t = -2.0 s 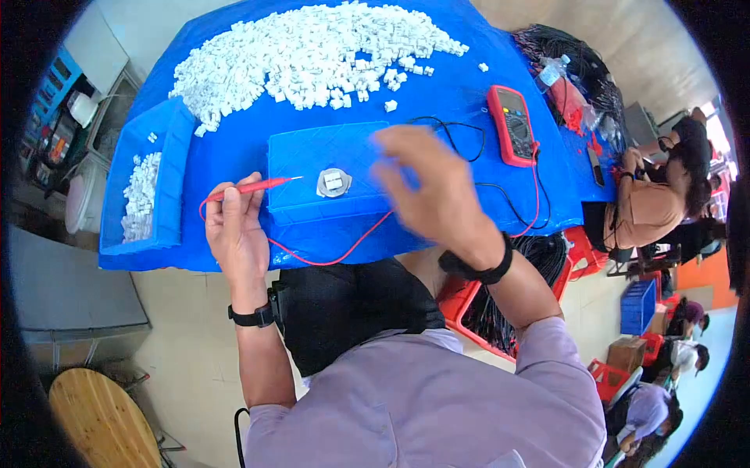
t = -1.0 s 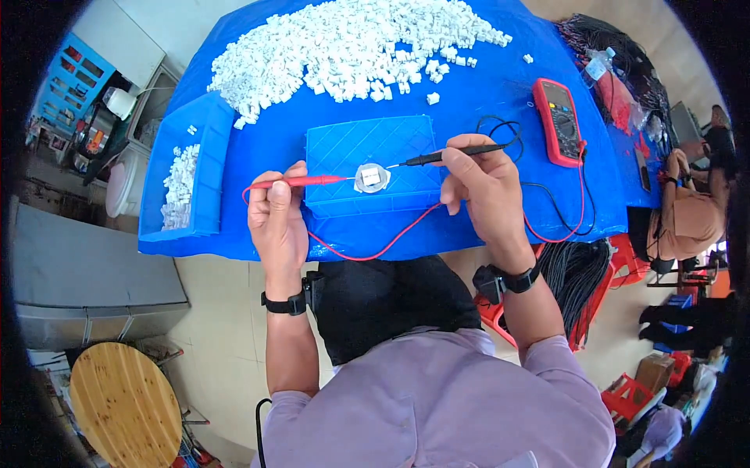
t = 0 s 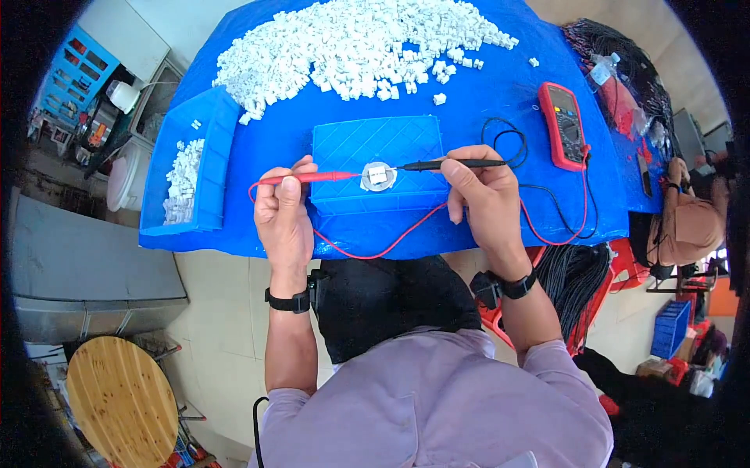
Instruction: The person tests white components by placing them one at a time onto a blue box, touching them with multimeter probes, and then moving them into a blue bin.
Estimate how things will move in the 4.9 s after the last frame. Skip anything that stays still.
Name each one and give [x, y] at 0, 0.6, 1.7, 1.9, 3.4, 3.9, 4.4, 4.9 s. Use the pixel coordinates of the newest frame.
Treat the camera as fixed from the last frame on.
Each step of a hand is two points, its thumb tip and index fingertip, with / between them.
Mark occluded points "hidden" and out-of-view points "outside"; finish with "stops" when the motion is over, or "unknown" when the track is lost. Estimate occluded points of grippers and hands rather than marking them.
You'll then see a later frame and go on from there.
black multimeter probe: [450, 164] [452, 172] [454, 184] hidden [490, 145] [476, 153] stops
small white component: [377, 175] [377, 175] [377, 175] [377, 175] [377, 175] [376, 173] [322, 188] hidden
right hand: [449, 164]/[449, 161] [451, 172]/[449, 168] [452, 185]/[451, 179] unknown

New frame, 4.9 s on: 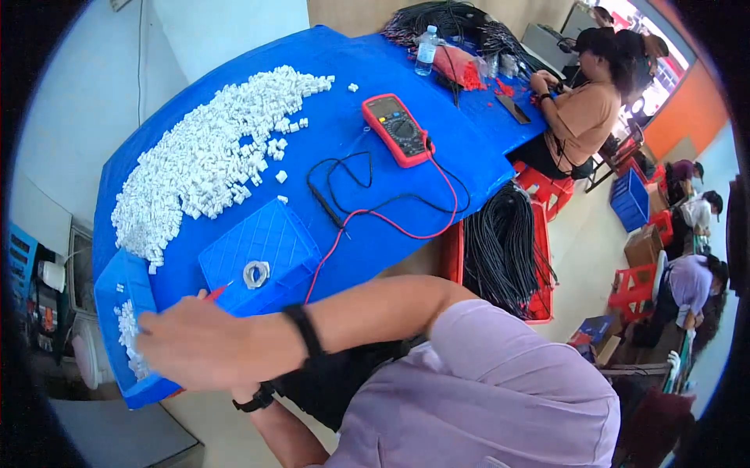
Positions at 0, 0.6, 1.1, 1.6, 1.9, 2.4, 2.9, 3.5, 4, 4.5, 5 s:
red multimeter probe: [216, 294] [205, 308] [210, 304] [208, 304] [206, 306] [207, 305] [215, 292] [205, 303] [205, 305] [209, 302] [210, 298]
black multimeter probe: [327, 208] [327, 208] [327, 208] [327, 208] [327, 208] [327, 208] [327, 208] [327, 208] [320, 179] [306, 222] [306, 236]
small white component: [281, 177] [281, 177] [282, 177] [282, 177] [246, 276] stops
left hand: [201, 331]/[201, 317] [187, 320]/[187, 311] [191, 316]/[192, 308] [190, 316]/[192, 308] [191, 315]/[192, 308] [193, 314]/[192, 307] [198, 300]/[198, 294] [190, 313]/[190, 306] [187, 317]/[189, 307] [189, 315]/[191, 304] [191, 309]/[193, 300]
right hand: [162, 358]/[166, 349] [290, 176]/[288, 172] [296, 194]/[294, 193] [285, 179]/[280, 173] [260, 268]/[248, 261] [272, 281]/[258, 278] [270, 280]/[251, 276] [314, 196]/[312, 178] [322, 192]/[317, 183] [304, 223]/[298, 215] [309, 231]/[311, 225]

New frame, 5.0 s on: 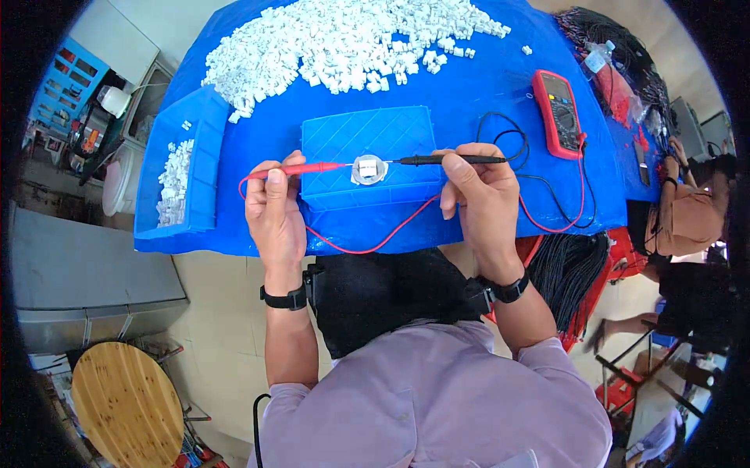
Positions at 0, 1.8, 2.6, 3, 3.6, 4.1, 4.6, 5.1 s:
red multimeter probe: [300, 170] hidden [292, 172] [302, 168] [301, 169] [297, 176] [303, 173] [283, 174]
black multimeter probe: [448, 160] [444, 173] [458, 177] [448, 179] [449, 174] [450, 170] [449, 167] [467, 135]
right hand: [455, 157]/[458, 153] [451, 169]/[455, 163] [457, 174]/[462, 170] [448, 177]/[452, 172] unknown

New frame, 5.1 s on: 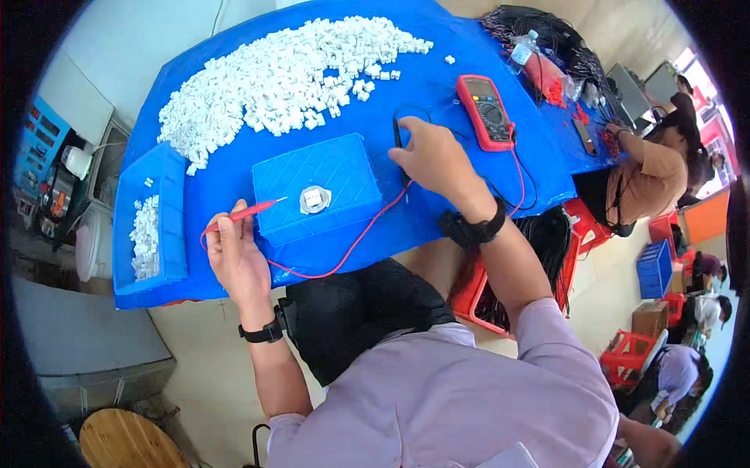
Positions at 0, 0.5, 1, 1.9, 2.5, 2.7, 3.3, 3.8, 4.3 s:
red multimeter probe: [244, 214] [248, 210] [240, 213] [226, 219] [245, 213] stops
black multimeter probe: [400, 150] [381, 160] [348, 179] stops
small white component: hidden hidden hidden hidden hidden hidden [307, 144] [307, 197] [309, 200]
open blue plastic bin: [150, 225] [150, 225] [150, 225] [150, 225] [161, 229] stops
left hand: [220, 219]/[227, 211] [228, 215]/[233, 209] [237, 222]/[237, 209] [240, 210]/[242, 203] [234, 221]/[238, 206] [230, 215]/[235, 209] stops
right hand: [399, 142]/[406, 120] [326, 208]/[316, 192] [158, 221]/[158, 200] [200, 197]/[190, 195] [187, 252]/[195, 245] [278, 107]/[282, 103] [320, 142]/[311, 132] [322, 199]/[311, 191] [331, 201]/[321, 197]

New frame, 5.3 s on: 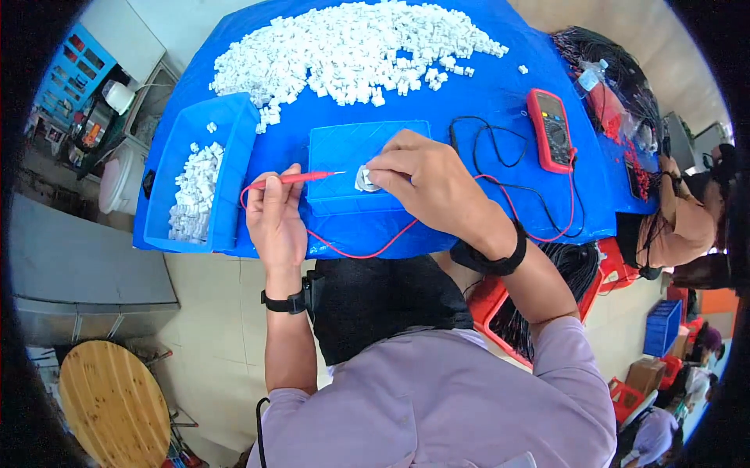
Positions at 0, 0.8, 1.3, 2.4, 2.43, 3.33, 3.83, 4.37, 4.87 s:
black multimeter probe: [454, 140] [463, 148] [443, 162] [440, 166] [440, 166] [439, 168] [444, 167] [440, 173] [440, 172]
left hand: [268, 179]/[276, 174] [261, 181]/[269, 173] [275, 178]/[282, 169] [285, 177]/[290, 171] [285, 177]/[290, 171] [285, 179]/[290, 174] [279, 180]/[285, 174] [284, 181]/[287, 175] [287, 182]/[290, 177]
right hand: [383, 179]/[380, 170] [462, 130]/[467, 123] [465, 158]/[460, 156] [453, 163]/[451, 160] [452, 163]/[451, 161] [442, 167]/[443, 164] [449, 165]/[453, 162] [446, 169]/[446, 167] [444, 171]/[446, 167]

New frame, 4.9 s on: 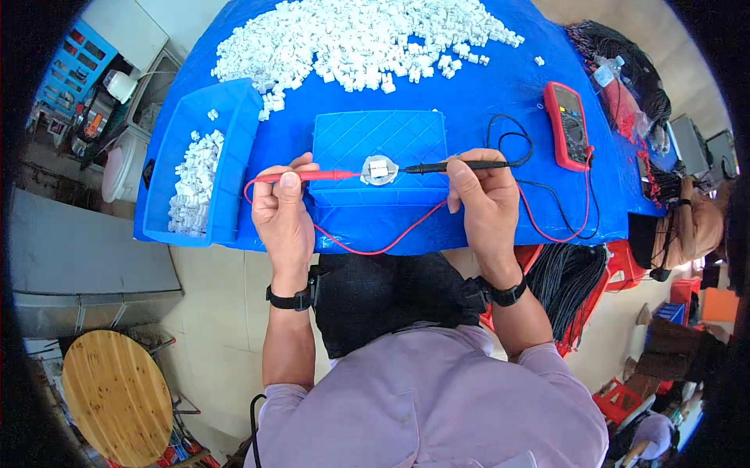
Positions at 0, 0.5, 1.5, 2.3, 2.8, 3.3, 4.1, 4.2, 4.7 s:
red multimeter probe: [308, 175] [307, 176] [310, 170] [302, 175] [306, 174] [309, 173] [285, 163] [276, 158] hidden
black multimeter probe: [452, 166] [453, 168] [454, 172] [454, 163] [462, 157] [470, 151] [442, 131] stops
small white component: [379, 168] [379, 168] [379, 168] [379, 168] [379, 168] [379, 168] [382, 166] [381, 165] [191, 122]

